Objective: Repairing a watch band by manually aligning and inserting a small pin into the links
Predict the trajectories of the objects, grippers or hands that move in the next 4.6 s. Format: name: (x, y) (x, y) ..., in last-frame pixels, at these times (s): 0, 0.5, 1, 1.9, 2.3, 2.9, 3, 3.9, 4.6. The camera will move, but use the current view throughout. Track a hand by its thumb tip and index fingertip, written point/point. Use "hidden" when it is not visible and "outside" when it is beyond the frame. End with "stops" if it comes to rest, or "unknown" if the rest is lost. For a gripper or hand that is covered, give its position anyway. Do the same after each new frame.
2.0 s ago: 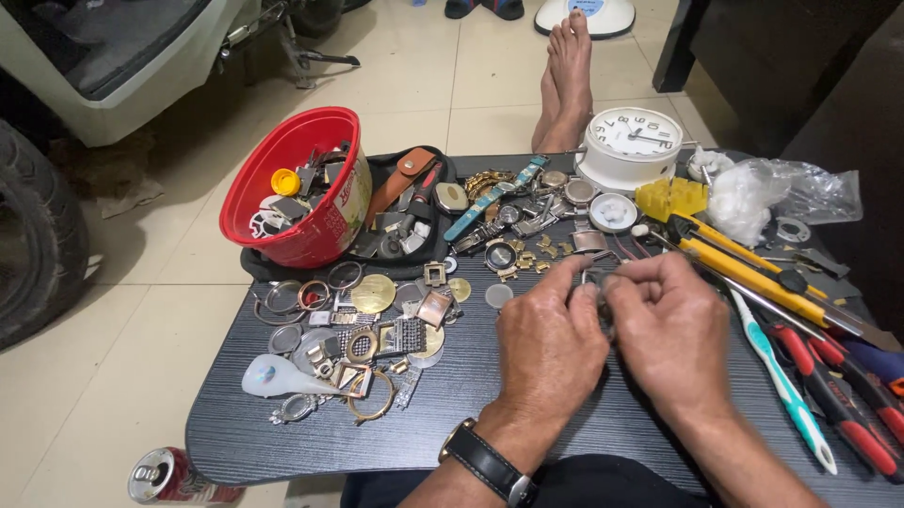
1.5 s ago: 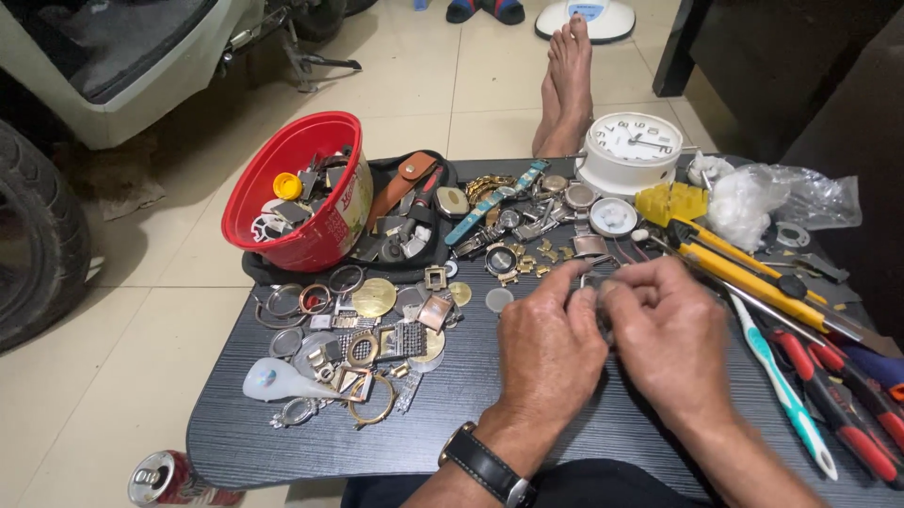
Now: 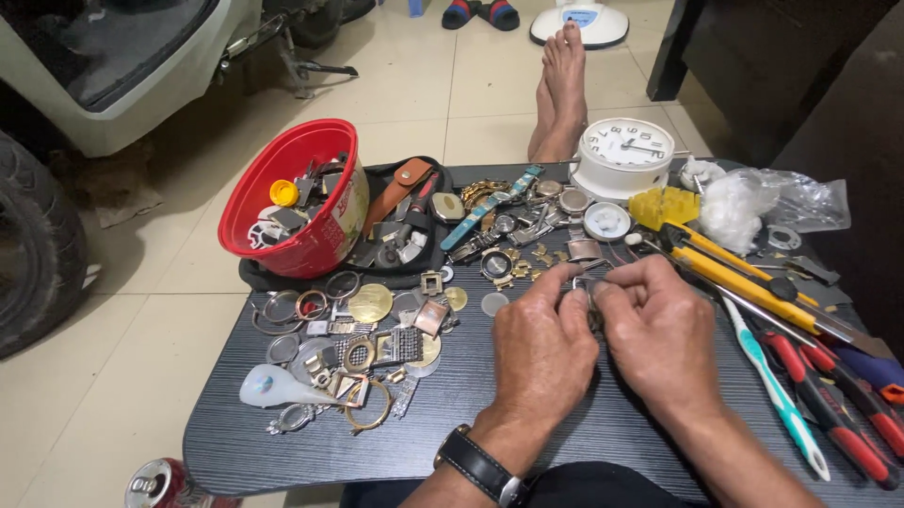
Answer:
left hand: (573, 299)/(577, 271) (573, 298)/(574, 275) (565, 295)/(566, 270) (566, 304)/(583, 274) (570, 297)/(577, 280) (570, 296)/(575, 278) (566, 293)/(572, 279) (567, 300)/(568, 292) (565, 299)/(583, 295)
right hand: (609, 294)/(610, 296) (606, 296)/(605, 296) (595, 304)/(595, 294) (601, 300)/(602, 287) (603, 306)/(604, 305) (603, 310)/(606, 310) (609, 313)/(609, 311) (603, 301)/(599, 293) (597, 308)/(601, 298)

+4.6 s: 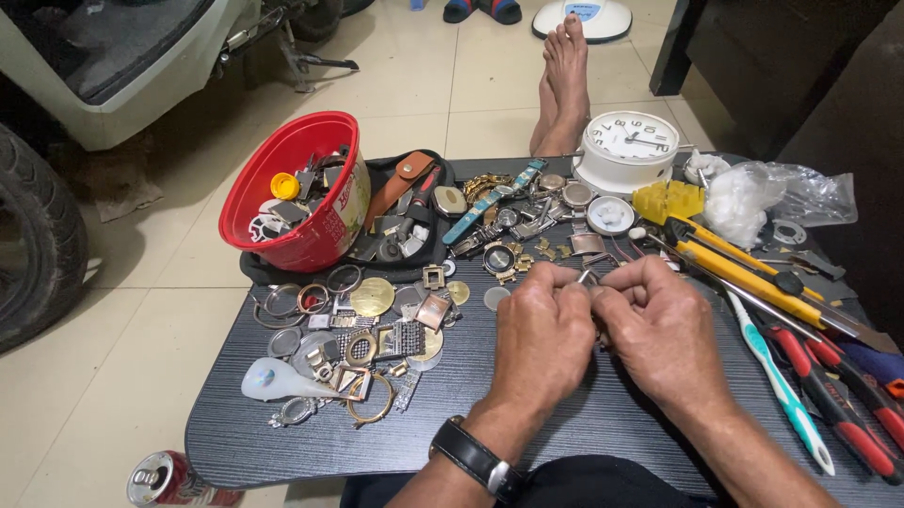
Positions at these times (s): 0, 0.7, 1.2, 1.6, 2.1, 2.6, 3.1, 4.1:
silver rectangular watch case: (585, 279) (583, 277) (581, 272) (580, 267) (578, 262) (573, 264) (582, 261) (584, 275)
small gray sandpaper scrap: (595, 291) hidden hidden hidden hidden (586, 288) (596, 269) hidden
left hand: (569, 290)/(587, 287) (577, 284)/(579, 289) (574, 288)/(573, 294) (570, 282)/(569, 286) (561, 268)/(577, 283) (558, 269)/(567, 280) (575, 273)/(585, 282) (567, 287)/(580, 293)
right hand: (601, 299)/(606, 290) (604, 284)/(606, 278) (597, 296)/(594, 291) (591, 292)/(592, 295) (599, 281)/(600, 275) (595, 287)/(601, 284) (601, 281)/(607, 277) (592, 300)/(592, 294)

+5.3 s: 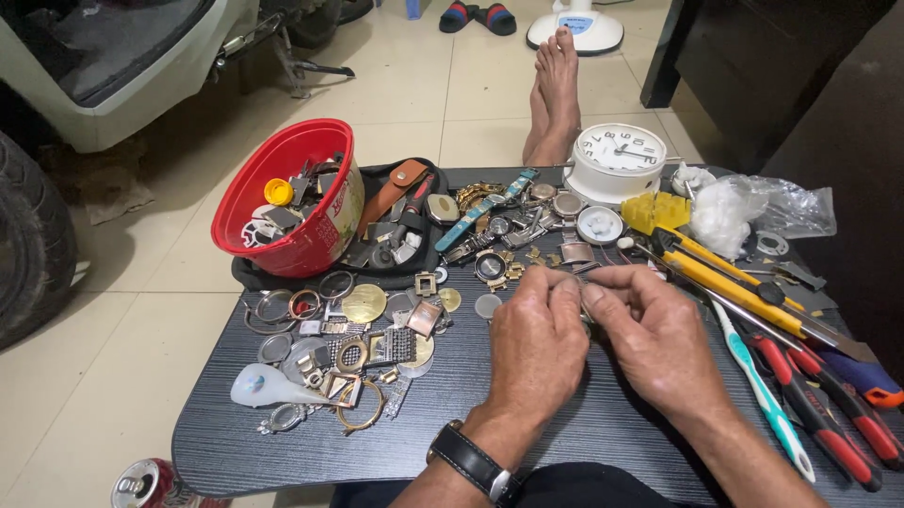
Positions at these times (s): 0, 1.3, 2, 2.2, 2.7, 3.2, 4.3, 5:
silver rectangular watch case: (579, 284) hidden (573, 285) (572, 295) (578, 303) (582, 296) (568, 295) (593, 307)
small gray sandpaper scrap: hidden hidden hidden (587, 281) hidden hidden (581, 304) (591, 280)
left hand: (568, 288)/(573, 294) (560, 297)/(570, 302) (556, 289)/(563, 284) (550, 290)/(564, 287) (562, 295)/(571, 295) (568, 297)/(572, 297) (554, 297)/(566, 278) (579, 299)/(582, 308)
right hand: (592, 300)/(590, 284) (581, 298)/(579, 306) (577, 304)/(579, 306) (590, 298)/(595, 286) (574, 305)/(571, 303) (584, 312)/(576, 292) (592, 298)/(589, 291) (596, 276)/(590, 275)

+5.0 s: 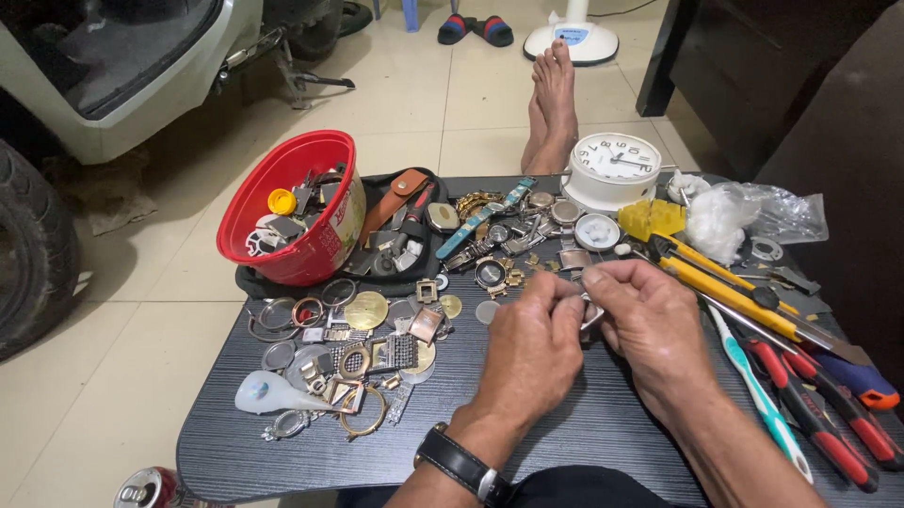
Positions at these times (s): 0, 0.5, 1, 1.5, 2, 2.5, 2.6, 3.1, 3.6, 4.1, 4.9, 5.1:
silver rectangular watch case: (589, 310) (575, 298) (574, 303) (569, 305) (564, 303) (573, 296) (572, 301) (572, 297) (569, 288) (572, 279) (568, 286) (554, 280)
small gray sandpaper scrap: (588, 284) (596, 291) (583, 288) (580, 285) (570, 279) (577, 276) (577, 278) (575, 292) (573, 308) (589, 290) (589, 300) (614, 309)
left hand: (576, 302)/(578, 311) (555, 289)/(573, 290) (559, 294)/(564, 301) (555, 298)/(554, 279) (548, 292)/(554, 283) (555, 294)/(561, 292) (554, 293)/(560, 294) (556, 293)/(562, 297) (551, 288)/(557, 288) (556, 284)/(565, 278) (559, 290)/(557, 282) (558, 292)/(557, 284)
right hand: (592, 280)/(586, 278) (610, 276)/(603, 279) (587, 307)/(586, 291) (584, 311)/(582, 291) (570, 299)/(571, 300) (585, 292)/(585, 277) (581, 293)/(584, 278) (582, 291)/(578, 286) (579, 306)/(580, 290) (606, 280)/(601, 269) (602, 314)/(595, 297) (628, 327)/(625, 307)

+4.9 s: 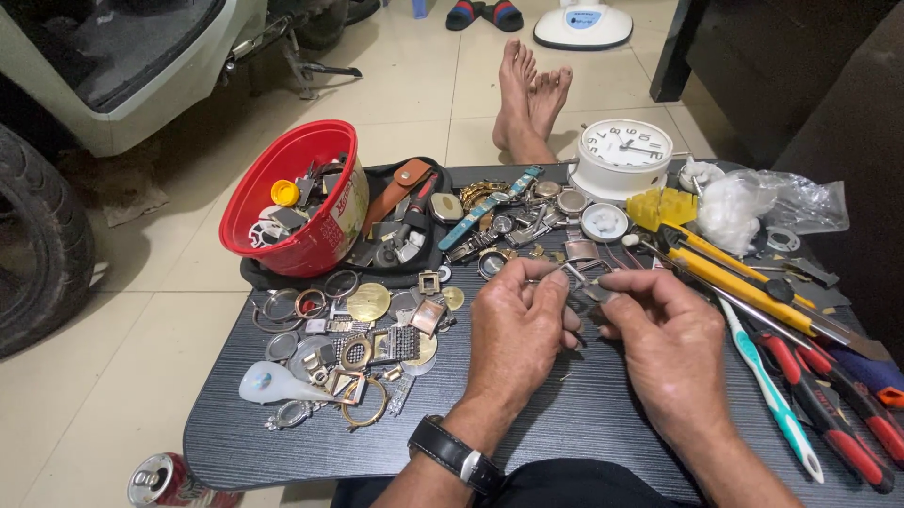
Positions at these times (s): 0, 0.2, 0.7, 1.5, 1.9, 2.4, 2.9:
silver rectangular watch case: (575, 278) (560, 272) (567, 275) (568, 281) (577, 284) (577, 291) (562, 321)
small gray sandpaper scrap: (596, 292) (622, 302) (643, 337) (643, 337) (643, 337) hidden hidden
larger dark sandpaper sheet: (687, 298) (687, 298) (687, 298) (647, 320) (625, 331) (623, 317) (610, 304)
left hand: (565, 282)/(564, 274) (564, 285)/(563, 276) (566, 290)/(567, 282) (570, 292)/(573, 287) (562, 282)/(566, 291) (560, 287)/(569, 301) (594, 315)/(598, 321)
right hand: (610, 307)/(603, 289) (637, 320)/(634, 300) (704, 325)/(684, 283) (686, 315)/(688, 326) (626, 280)/(631, 282) (636, 260)/(623, 269) (616, 262)/(622, 275)

